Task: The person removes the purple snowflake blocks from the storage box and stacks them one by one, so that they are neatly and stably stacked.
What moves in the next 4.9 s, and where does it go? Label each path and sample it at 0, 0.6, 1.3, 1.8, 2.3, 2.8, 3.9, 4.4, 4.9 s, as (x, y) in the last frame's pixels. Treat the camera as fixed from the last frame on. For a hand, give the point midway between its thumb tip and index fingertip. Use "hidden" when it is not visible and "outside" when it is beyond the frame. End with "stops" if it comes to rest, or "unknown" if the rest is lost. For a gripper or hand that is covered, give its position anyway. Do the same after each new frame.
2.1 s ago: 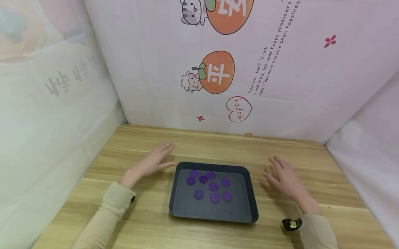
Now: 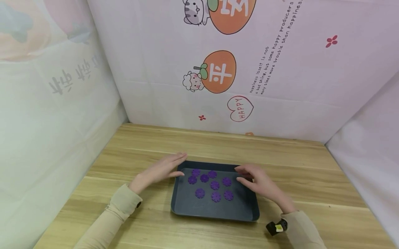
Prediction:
right hand: (240, 175) (236, 176) (234, 179) (233, 180) stops

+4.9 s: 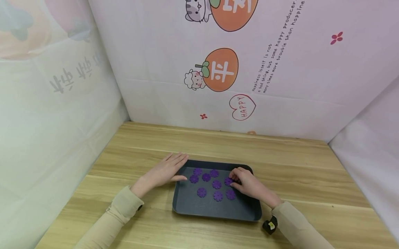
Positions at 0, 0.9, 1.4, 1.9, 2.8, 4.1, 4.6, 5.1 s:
purple snowflake block: (229, 182) (228, 208) stops
purple snowflake block: (231, 195) (231, 195) (231, 195) (231, 195) (230, 195) (243, 183) (254, 182) (262, 182)
right hand: (235, 182) (235, 183) (234, 191) (235, 195) (235, 195) (249, 185) (260, 184) (267, 185)

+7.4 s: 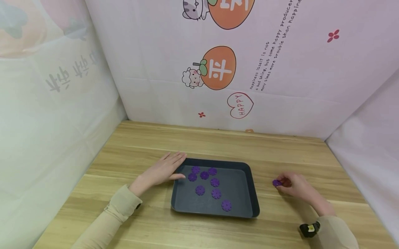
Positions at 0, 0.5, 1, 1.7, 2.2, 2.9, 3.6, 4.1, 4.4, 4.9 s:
right hand: (281, 186) (281, 185) (278, 181) (266, 182) (257, 187) (244, 198) (236, 204) (233, 206) stops

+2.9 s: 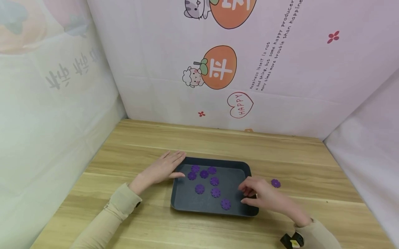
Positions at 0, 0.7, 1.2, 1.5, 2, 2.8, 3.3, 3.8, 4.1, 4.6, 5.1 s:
right hand: (244, 197) (236, 202) (232, 205) stops

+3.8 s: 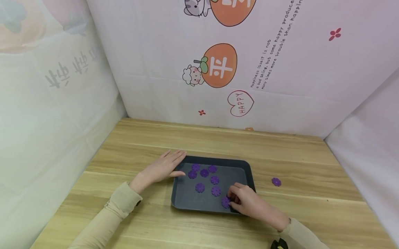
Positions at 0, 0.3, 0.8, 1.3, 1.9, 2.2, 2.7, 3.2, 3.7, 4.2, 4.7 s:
purple snowflake block: (226, 203) (226, 202) (226, 202) (226, 202) (226, 202) (227, 202) (234, 193) (247, 180) (257, 175) (265, 173) (271, 175)
right hand: (233, 202) (232, 203) (232, 203) (233, 204) (233, 203) (233, 203) (241, 193) (254, 182) (265, 177) (273, 176) (278, 178)

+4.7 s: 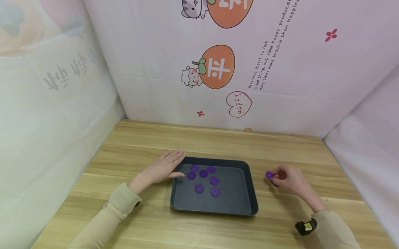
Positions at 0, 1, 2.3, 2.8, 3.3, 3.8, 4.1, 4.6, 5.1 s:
right hand: (276, 178) (283, 183) (282, 183) (283, 182) (280, 178) (271, 176) (266, 175) (259, 175) (252, 175)

